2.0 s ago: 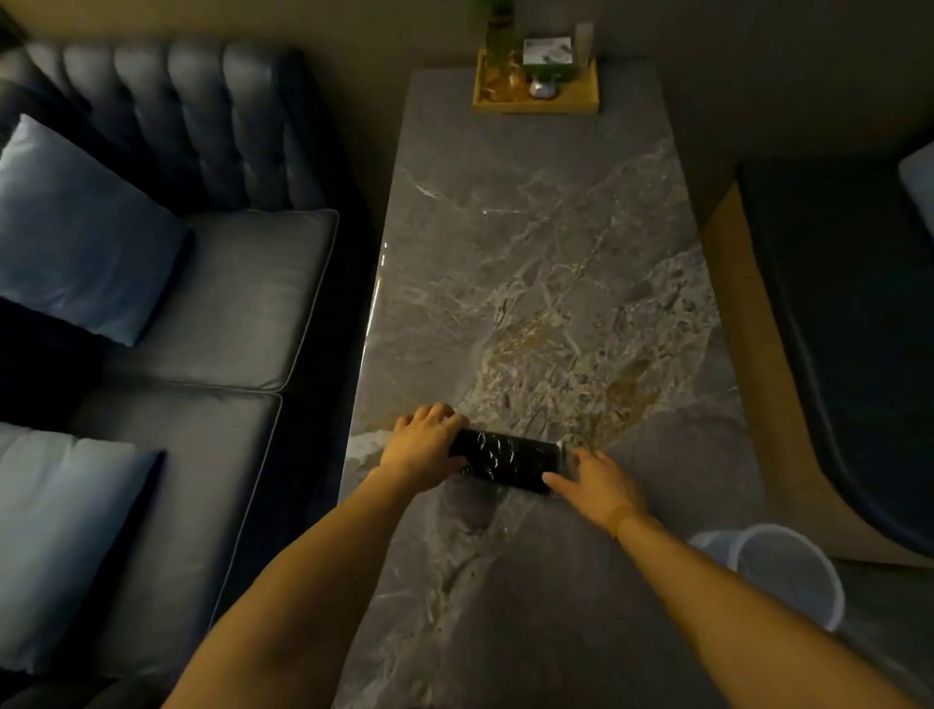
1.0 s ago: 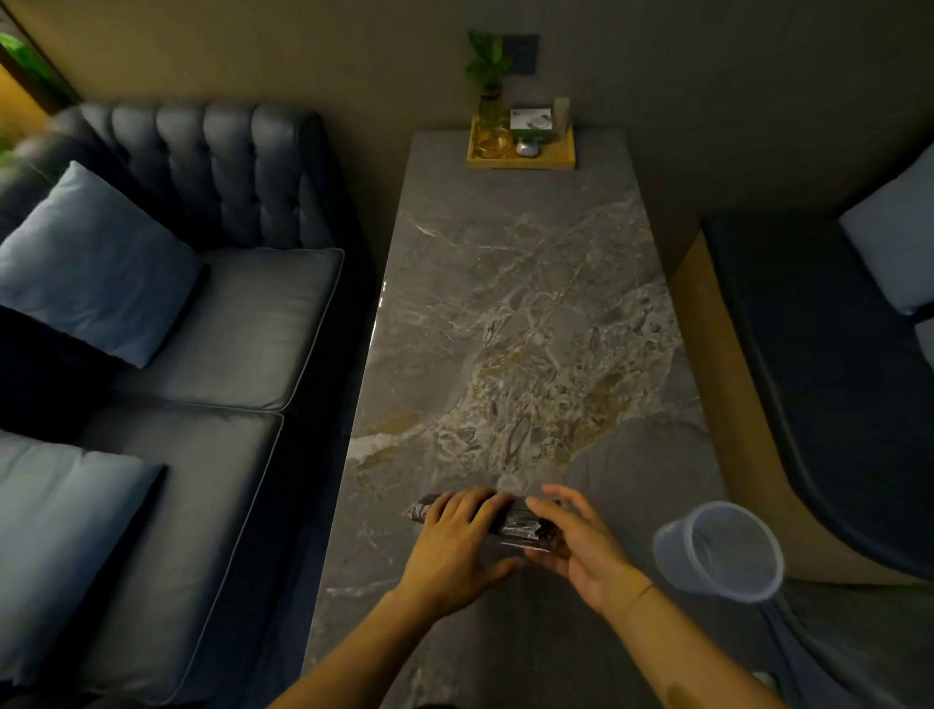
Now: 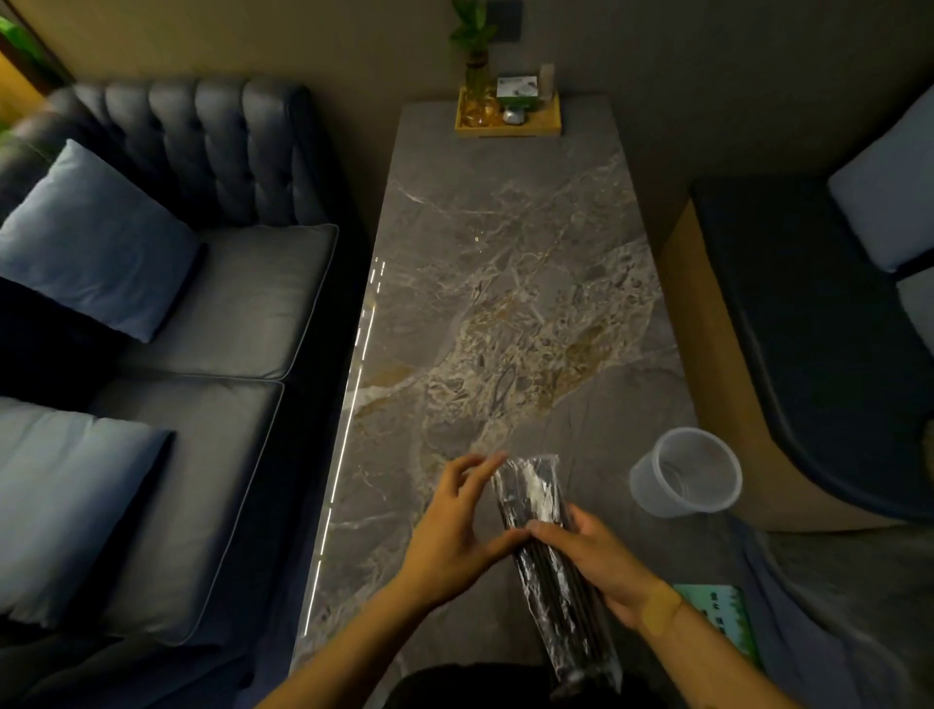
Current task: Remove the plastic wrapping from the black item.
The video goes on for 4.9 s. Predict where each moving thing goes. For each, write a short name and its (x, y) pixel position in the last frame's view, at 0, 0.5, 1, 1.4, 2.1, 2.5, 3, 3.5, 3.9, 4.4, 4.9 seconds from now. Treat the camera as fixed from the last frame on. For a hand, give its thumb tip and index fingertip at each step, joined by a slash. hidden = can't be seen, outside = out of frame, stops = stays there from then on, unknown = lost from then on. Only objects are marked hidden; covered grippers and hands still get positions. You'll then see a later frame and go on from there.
bundle of black straws: (558, 582) (569, 592) (556, 567) (553, 566) (506, 553) (516, 560) (500, 540) (493, 539) (495, 533) (497, 518) (482, 524)
clear plastic wrapper: (556, 573) (566, 578) (547, 541) (544, 533) (519, 533) (527, 542) (516, 522) (513, 526) (512, 525) (513, 510) (487, 536)
left hand: (529, 529)/(503, 454) (507, 486)/(512, 466) (457, 404)/(487, 418) (486, 438)/(488, 445) (501, 468)/(501, 468) (503, 468)/(515, 473) (478, 453)/(492, 463) (469, 448)/(479, 464) (474, 442)/(486, 459) (485, 430)/(495, 444) (482, 480)/(477, 462)
right hand: (528, 526)/(519, 506) (526, 557)/(518, 514) (524, 550)/(518, 510) (523, 547)/(516, 506) (494, 485)/(509, 444) (506, 486)/(513, 454) (544, 460)/(538, 462) (568, 464)/(566, 424) (575, 455)/(568, 438) (563, 466)/(574, 461) (524, 444)/(532, 443)

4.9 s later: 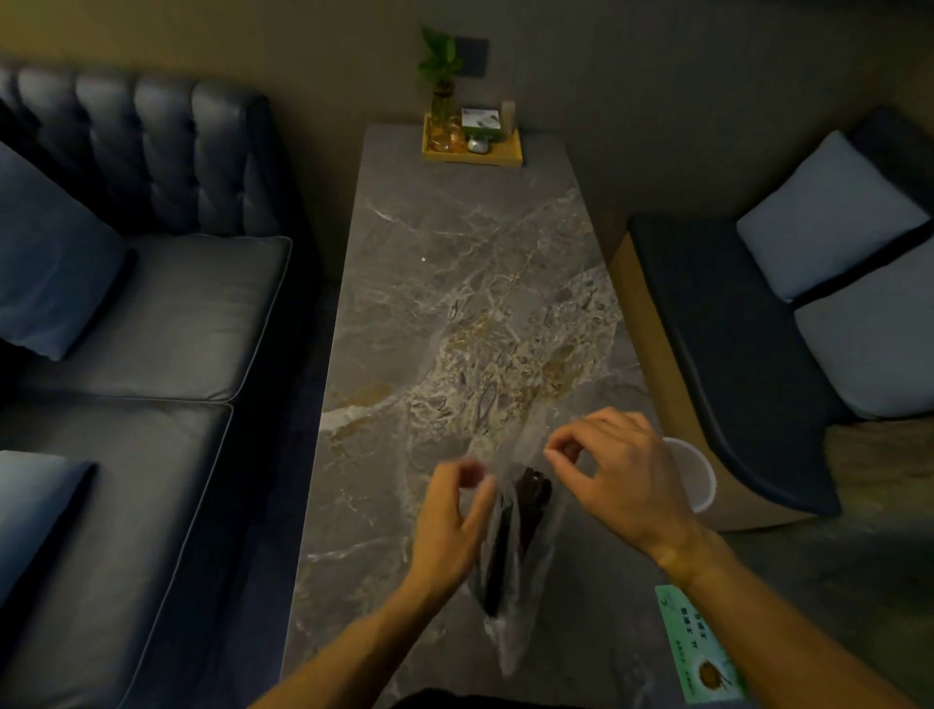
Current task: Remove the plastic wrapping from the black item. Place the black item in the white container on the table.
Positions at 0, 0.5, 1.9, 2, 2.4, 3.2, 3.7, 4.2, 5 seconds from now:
bundle of black straws: (514, 538) (510, 503) (545, 454) (546, 453) (547, 438) (592, 440) (612, 431) (637, 444) (663, 462)
clear plastic wrapper: (520, 550) (493, 511) (697, 484) (698, 482) (707, 469) (735, 454) (769, 434) (803, 431) (829, 389)
left hand: (497, 495)/(488, 477) (474, 603)/(470, 580) (530, 435)/(542, 434) (534, 432)/(547, 430) (552, 409)/(575, 410) (612, 382)/(630, 370) (691, 357)/(698, 341) (763, 349)/(771, 336) (771, 271)/(790, 254)
right hand: (550, 456)/(557, 455) (548, 420)/(554, 422) (728, 440)/(714, 427) (727, 442)/(713, 429) (718, 438)/(707, 426) (719, 440)/(706, 427) (729, 450)/(714, 436) (737, 461)/(722, 446) (746, 435)/(734, 415)

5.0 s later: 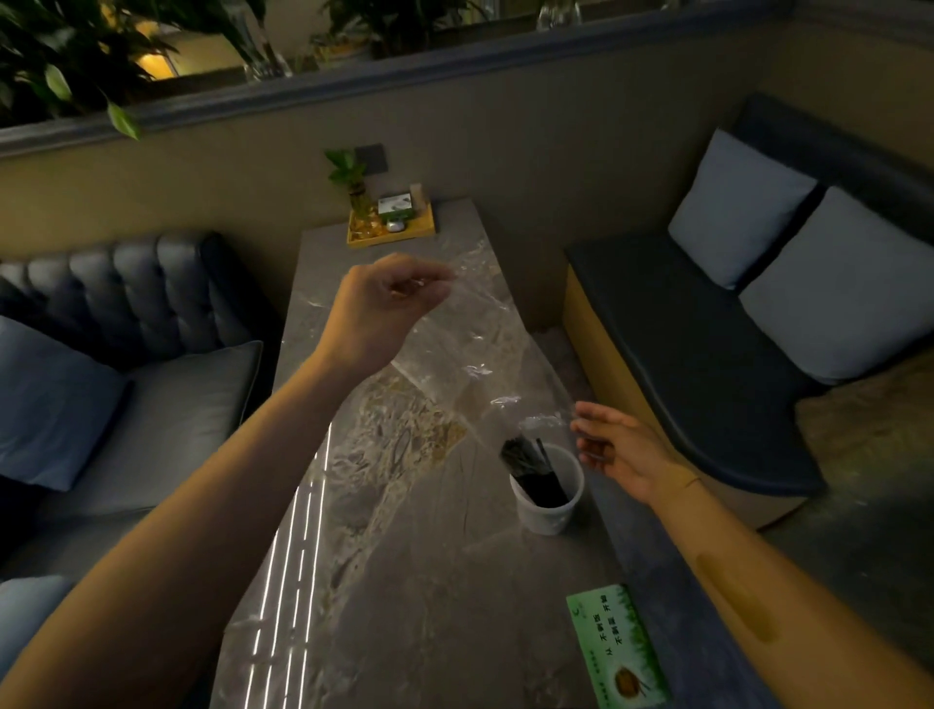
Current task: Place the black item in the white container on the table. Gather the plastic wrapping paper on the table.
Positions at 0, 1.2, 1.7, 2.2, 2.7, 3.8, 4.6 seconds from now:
clear plastic wrapper: (485, 368) (336, 573) (346, 630) (344, 632) (337, 623) stops
left hand: (441, 287)/(447, 271) (217, 593)/(219, 592) (241, 623)/(243, 619) (236, 619)/(234, 609) (389, 595)/(391, 581) (541, 465)/(515, 421) (539, 445)/(531, 445)
right hand: (573, 424)/(568, 409) (398, 511)/(405, 495) (427, 572)/(424, 561) (435, 583)/(443, 568) (533, 591)/(539, 580) (524, 490)/(535, 428) (523, 497)/(531, 444)

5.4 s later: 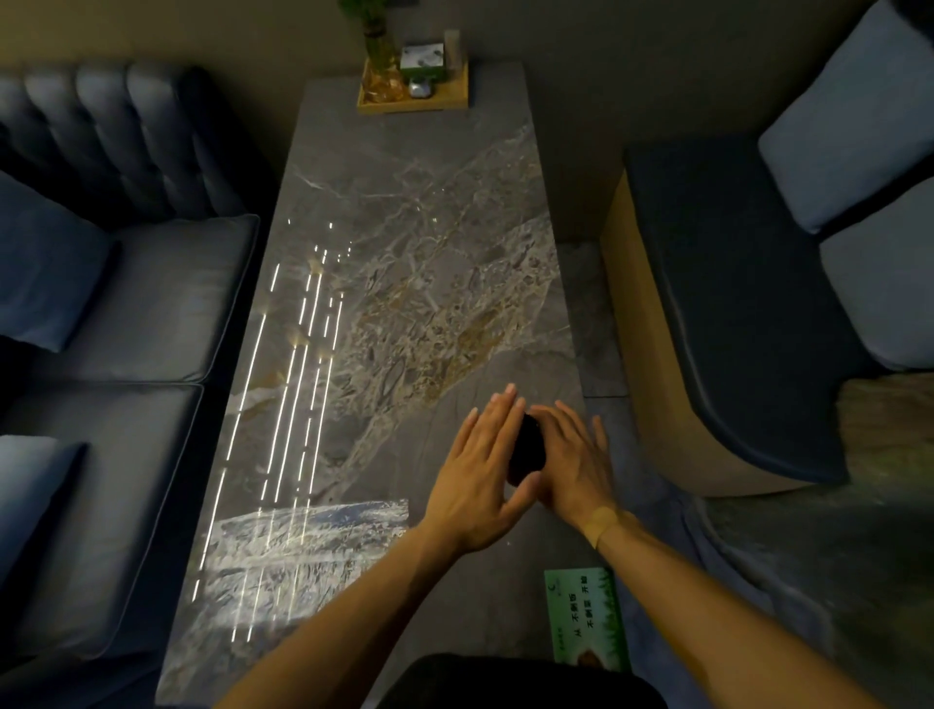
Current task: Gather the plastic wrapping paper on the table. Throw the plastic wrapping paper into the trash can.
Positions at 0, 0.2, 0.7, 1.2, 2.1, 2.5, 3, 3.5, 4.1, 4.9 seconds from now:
clear plastic wrapper: (299, 563) (299, 563) (299, 563) (299, 563) (299, 563) (297, 569) (313, 573) (303, 589) (332, 633) outside
left hand: (541, 469)/(521, 401) (542, 460)/(523, 396) (520, 464)/(499, 400) (454, 572)/(444, 541) (244, 631)/(249, 602) (216, 594)/(222, 521) (237, 569)/(243, 516) (238, 561)/(235, 556) (302, 547)/(312, 549) outside
right hand: (509, 466)/(530, 408) (513, 464)/(529, 412) (509, 475)/(536, 399) (619, 565)/(627, 533) (425, 598)/(438, 559) (366, 596)/(397, 507) (386, 570)/(399, 497) (389, 568)/(403, 522) (459, 668)/(454, 675) outside

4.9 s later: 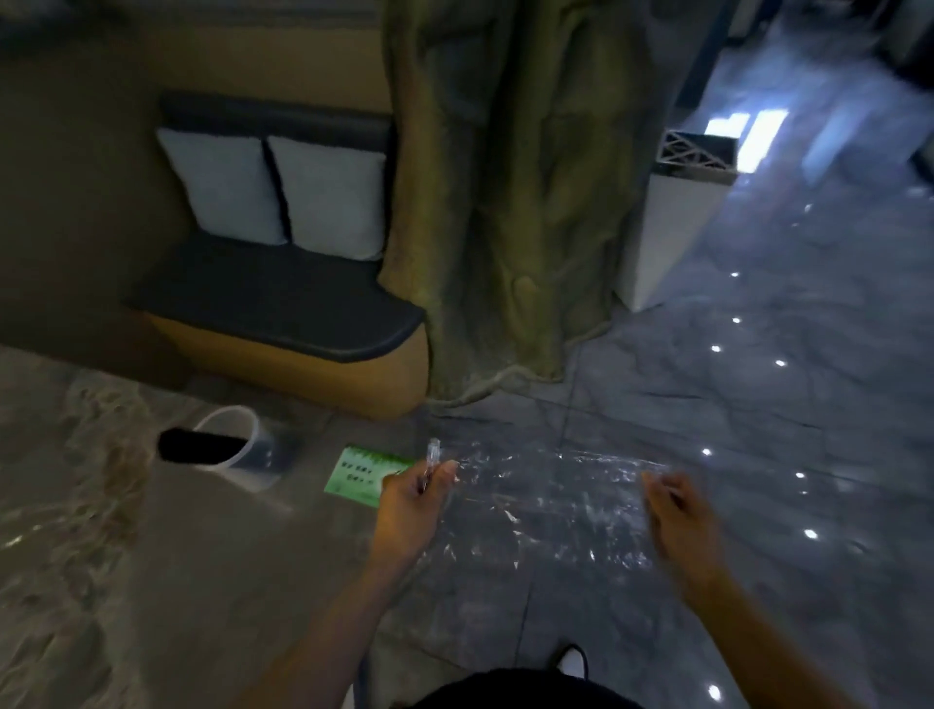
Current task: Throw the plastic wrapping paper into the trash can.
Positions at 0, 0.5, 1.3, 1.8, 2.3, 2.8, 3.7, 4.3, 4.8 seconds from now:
clear plastic wrapper: (543, 507) (711, 454) (738, 301) (787, 260) (870, 225) (881, 184) (885, 124) (860, 95) (777, 95)
left hand: (448, 465)/(432, 501) (606, 401)/(597, 423) (651, 275)/(654, 282) (704, 241)/(706, 249) (783, 210)/(784, 217) (798, 177)/(801, 181) (812, 130)/(816, 130) (793, 119)/(795, 116) (738, 127)/(739, 126)
right hand: (647, 477)/(647, 498) (809, 481)/(803, 492) (827, 328)/(818, 334) (869, 286)/(858, 293) outside outside outside (899, 93)/(896, 92) (799, 89)/(796, 88)

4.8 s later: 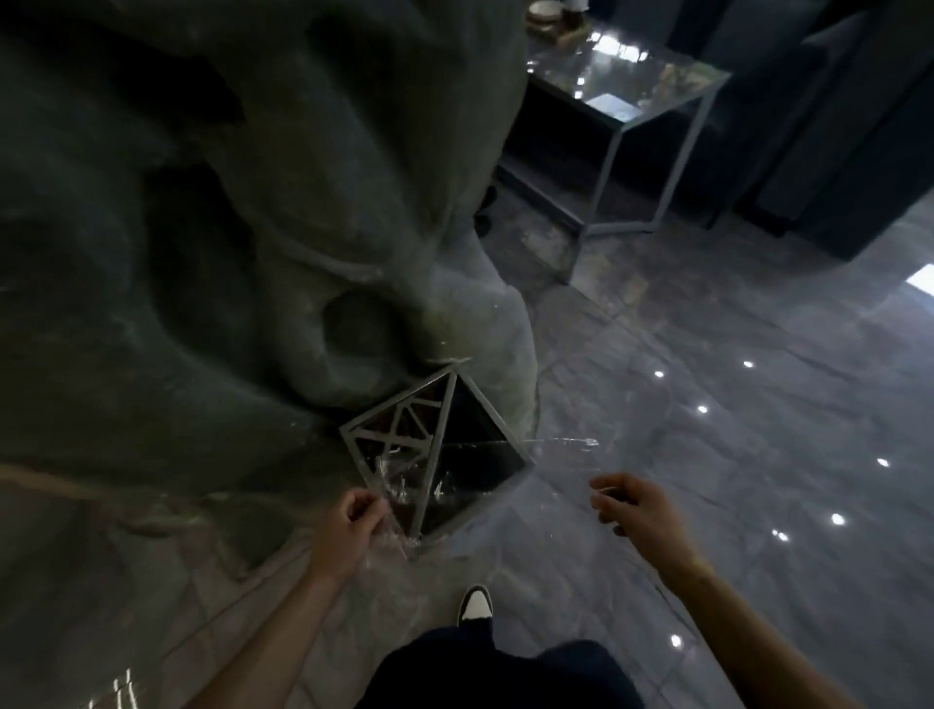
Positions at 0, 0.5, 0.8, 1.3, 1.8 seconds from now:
clear plastic wrapper: (489, 494) (435, 473) (447, 444) (462, 416) (483, 466)
left hand: (384, 503)/(384, 503) (332, 513)/(333, 511) (351, 472)/(358, 461) (439, 415)/(435, 407) (452, 493)/(454, 485)
right hand: (595, 495)/(591, 489) (522, 440)/(523, 433) (492, 391)/(482, 350) (465, 384)/(452, 383) (505, 433)/(497, 438)

